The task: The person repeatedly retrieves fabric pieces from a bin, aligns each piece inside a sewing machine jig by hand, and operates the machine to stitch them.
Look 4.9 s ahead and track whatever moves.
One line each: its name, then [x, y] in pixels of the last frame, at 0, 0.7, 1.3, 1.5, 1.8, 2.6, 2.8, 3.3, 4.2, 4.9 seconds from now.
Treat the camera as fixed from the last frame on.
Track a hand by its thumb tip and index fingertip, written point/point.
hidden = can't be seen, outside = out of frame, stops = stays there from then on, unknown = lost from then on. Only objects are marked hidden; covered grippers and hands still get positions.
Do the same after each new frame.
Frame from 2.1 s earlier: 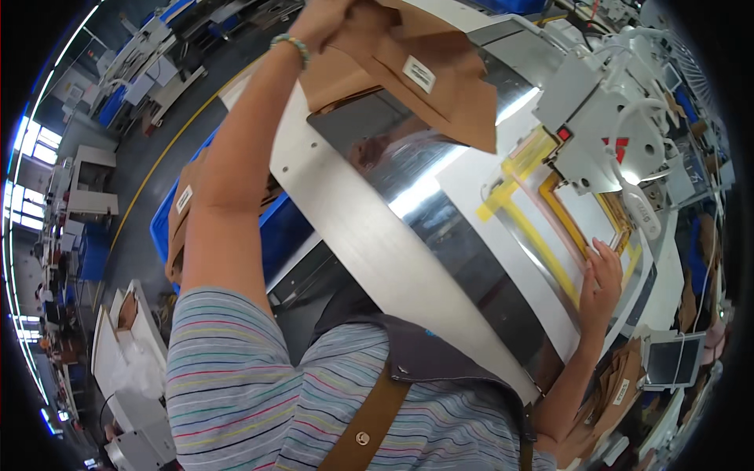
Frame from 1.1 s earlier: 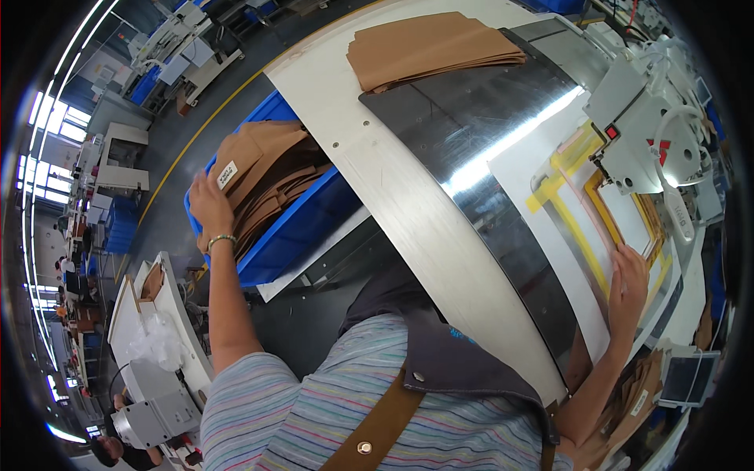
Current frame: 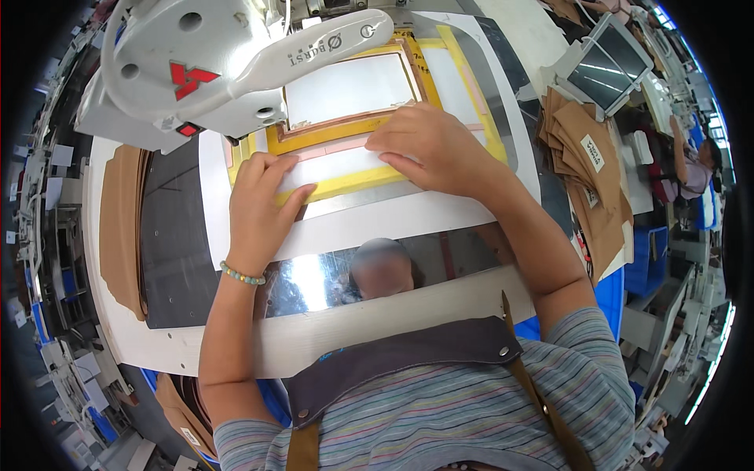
small white strip: hidden hidden hidden hidden [320, 158] [413, 103] [452, 96] [340, 99] [339, 97] [400, 102]
left hand: [304, 185]/[292, 161] [296, 177]/[286, 174] [315, 169]/[305, 169] [315, 166]/[307, 167] [321, 175]/[311, 175] [289, 159]/[286, 158] [251, 174]/[249, 169] [276, 174]/[270, 137] [277, 177]/[266, 140] [277, 176]/[269, 143]
right hand: [386, 158]/[375, 148] [368, 153]/[360, 143] [337, 175]/[324, 154] [342, 169]/[325, 151] [336, 166]/[314, 147] [400, 82]/[400, 87] [473, 25]/[472, 34] [337, 98]/[338, 88] [358, 79]/[359, 69] [415, 99]/[410, 102]

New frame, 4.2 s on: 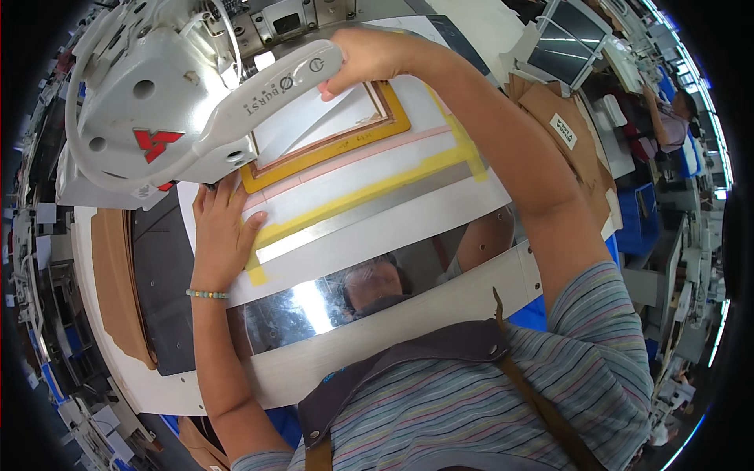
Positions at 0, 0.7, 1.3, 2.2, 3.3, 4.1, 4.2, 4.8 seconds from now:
plain brown fabric panel: [112, 283] [112, 283] [112, 283] [119, 279] [162, 234] [241, 185] [259, 177] [177, 235]
small white strip: [309, 125] [369, 118] hidden hidden hidden hidden hidden hidden
left hand: [262, 213]/[245, 177] [262, 211]/[249, 180] [267, 207]/[254, 174] [132, 250]/[131, 250] [198, 274]/[197, 267] [172, 266]/[170, 248] [175, 247]/[175, 230] [151, 324]/[148, 315]
right hand: [324, 104]/[324, 93] [383, 113]/[379, 117] [324, 143]/[292, 153] [390, 100]/[365, 98] [268, 227]/[247, 224] [348, 174]/[349, 173] [368, 167]/[370, 168] [259, 220]/[262, 218]

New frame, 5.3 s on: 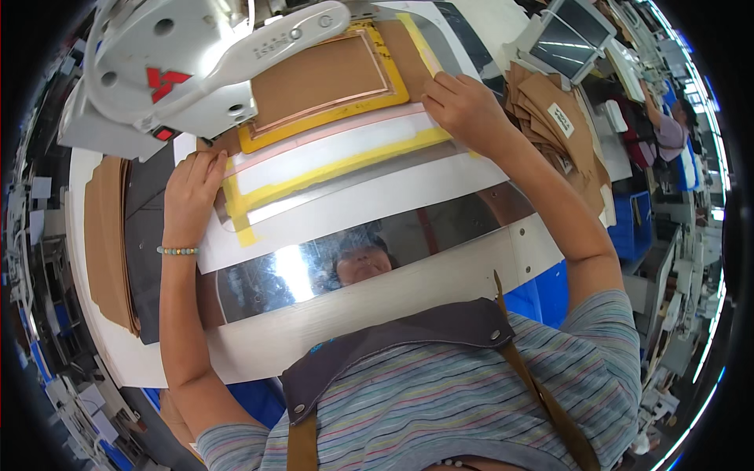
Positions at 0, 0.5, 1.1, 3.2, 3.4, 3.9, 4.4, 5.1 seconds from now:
plain brown fabric panel: [318, 88] [323, 81] [317, 85] [405, 59] stops
brown pocket piece with white label: [561, 120] [561, 120] [561, 120] [425, 52] [336, 70] [293, 97] [297, 97] [291, 90]
left hand: [211, 179]/[218, 155] [232, 195]/[226, 160] [220, 199]/[217, 170] unknown
right hand: [435, 111]/[434, 108] [423, 137]/[425, 97] [429, 136]/[424, 102] [427, 48]/[420, 31] [335, 60]/[319, 60] [300, 84]/[290, 88] [302, 84]/[293, 87] [305, 75]/[287, 79]

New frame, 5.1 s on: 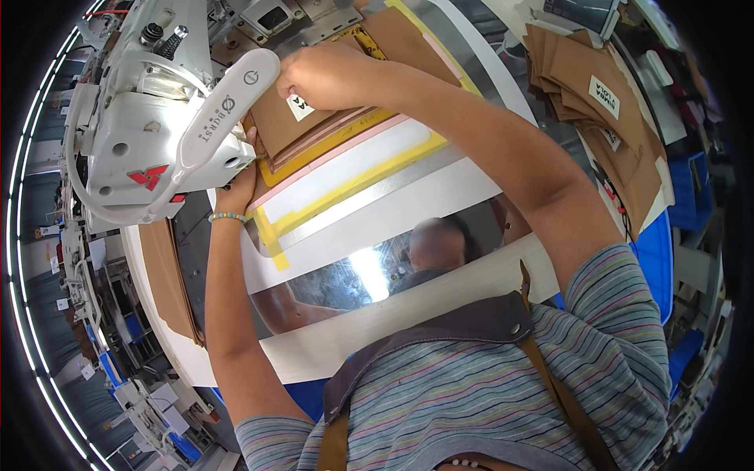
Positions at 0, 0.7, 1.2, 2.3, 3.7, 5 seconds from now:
plain brown fabric panel: [395, 47] [395, 47] [395, 47] [395, 47] [395, 47] [350, 146]
brown pocket piece with white label: [302, 106] [306, 113] [305, 115] [325, 100] [319, 106] [347, 161]
left hand: [258, 131]/[250, 110] [265, 128]/[261, 109] [274, 136]/[260, 108] [258, 150]/[245, 129] [243, 154]/[241, 135] [297, 201]/[306, 176]
right hand: [307, 91]/[291, 99] [314, 102]/[305, 104] [312, 103]/[304, 105] [302, 140]/[283, 153] [295, 132]/[282, 136] [402, 109]/[386, 103]

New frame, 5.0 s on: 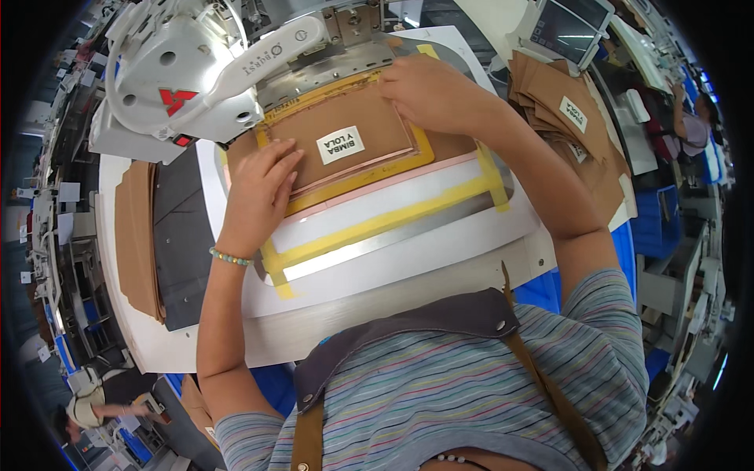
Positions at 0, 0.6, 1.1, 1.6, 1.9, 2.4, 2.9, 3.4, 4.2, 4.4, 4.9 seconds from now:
plain brown fabric panel: [344, 132] [342, 136] [335, 136] [319, 140] [301, 147] [272, 162] [256, 179] [253, 176] [253, 173] [253, 168] [250, 151]
brown pocket piece with white label: [339, 144] [337, 147] [340, 147] [321, 153] [309, 156] [275, 169] [249, 183] [246, 180] [247, 177] [247, 171] [239, 155]
left hand: [287, 175]/[300, 152] [293, 174]/[297, 144] [301, 166]/[307, 134] [290, 170]/[289, 143] [304, 168]/[309, 141] [298, 171]/[299, 144] [281, 176]/[279, 148] [258, 228]/[263, 191] [272, 219]/[285, 186] [271, 212]/[284, 181] [272, 182]/[279, 154]
right hand: [395, 106]/[381, 100] [401, 121]/[379, 107] [399, 121]/[366, 104] [382, 131]/[354, 113] [360, 134]/[341, 121] [323, 146]/[316, 137] [299, 160]/[291, 144] [324, 167]/[300, 157] [318, 202]/[295, 195] [318, 193]/[304, 189] [350, 109]/[336, 106]

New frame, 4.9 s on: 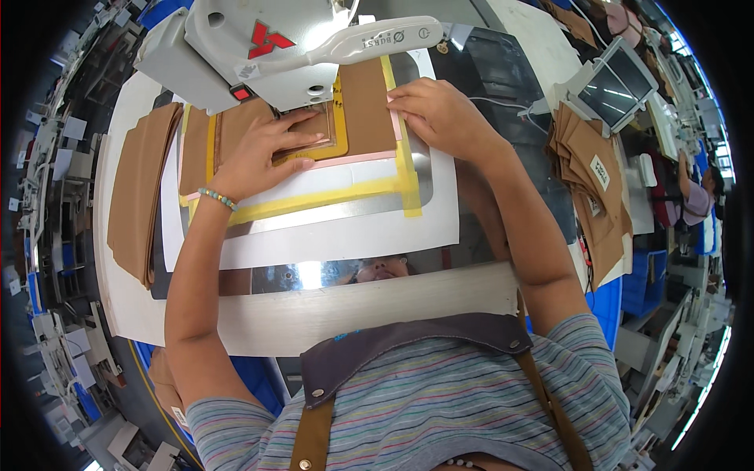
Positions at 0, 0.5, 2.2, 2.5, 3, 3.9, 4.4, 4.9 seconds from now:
plain brown fabric panel: [283, 130] [285, 117] [365, 86] [363, 80] [146, 172] [181, 389] [175, 387] [186, 382]
brown pocket piece with white label: [271, 131] [273, 119] [367, 94] [363, 87] [156, 157] [179, 402] [181, 405] hidden
left hand: [307, 167]/[322, 140] [294, 134]/[306, 117] [274, 112]/[265, 101] [273, 103]/[261, 88] [81, 229]/[83, 221] [183, 437]/[184, 446] [196, 413]/[176, 408] [141, 357]/[126, 341]
right hand: [407, 116]/[393, 109] [405, 116]/[392, 110] [448, 97]/[445, 90] [468, 86]/[467, 85] [456, 89]/[454, 82] [455, 85]/[451, 77] [455, 89]/[451, 85] [432, 105]/[428, 100]

